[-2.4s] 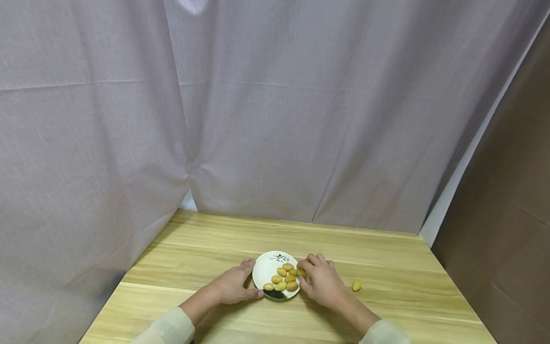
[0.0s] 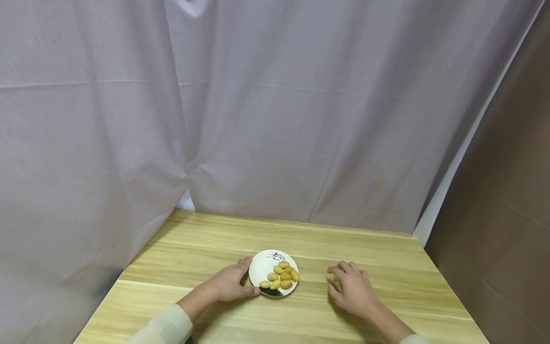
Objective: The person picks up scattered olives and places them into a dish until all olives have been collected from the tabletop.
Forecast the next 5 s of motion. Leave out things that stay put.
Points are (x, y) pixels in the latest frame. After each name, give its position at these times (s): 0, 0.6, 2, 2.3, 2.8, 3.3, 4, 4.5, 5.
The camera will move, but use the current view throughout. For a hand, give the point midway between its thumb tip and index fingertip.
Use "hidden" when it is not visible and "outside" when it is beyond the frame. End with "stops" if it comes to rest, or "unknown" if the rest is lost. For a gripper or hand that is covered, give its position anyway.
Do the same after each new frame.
yellow olive: (350, 283) (350, 284) (329, 275) (317, 269) (303, 268) (290, 265) (277, 265) (270, 265) (268, 266)
right hand: (337, 278) (352, 283) (337, 275) (326, 270) (311, 268) (298, 266) (286, 266) (279, 265) (277, 266)

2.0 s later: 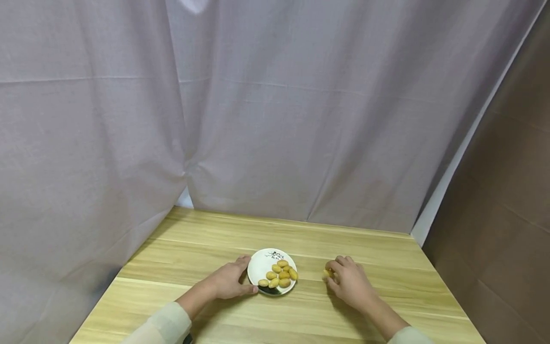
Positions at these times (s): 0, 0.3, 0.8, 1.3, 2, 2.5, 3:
yellow olive: (327, 274) (316, 268) (302, 267) (289, 264) (276, 264) (269, 263) (267, 265)
right hand: (335, 274) (324, 269) (309, 267) (296, 265) (284, 265) (278, 264) (275, 265)

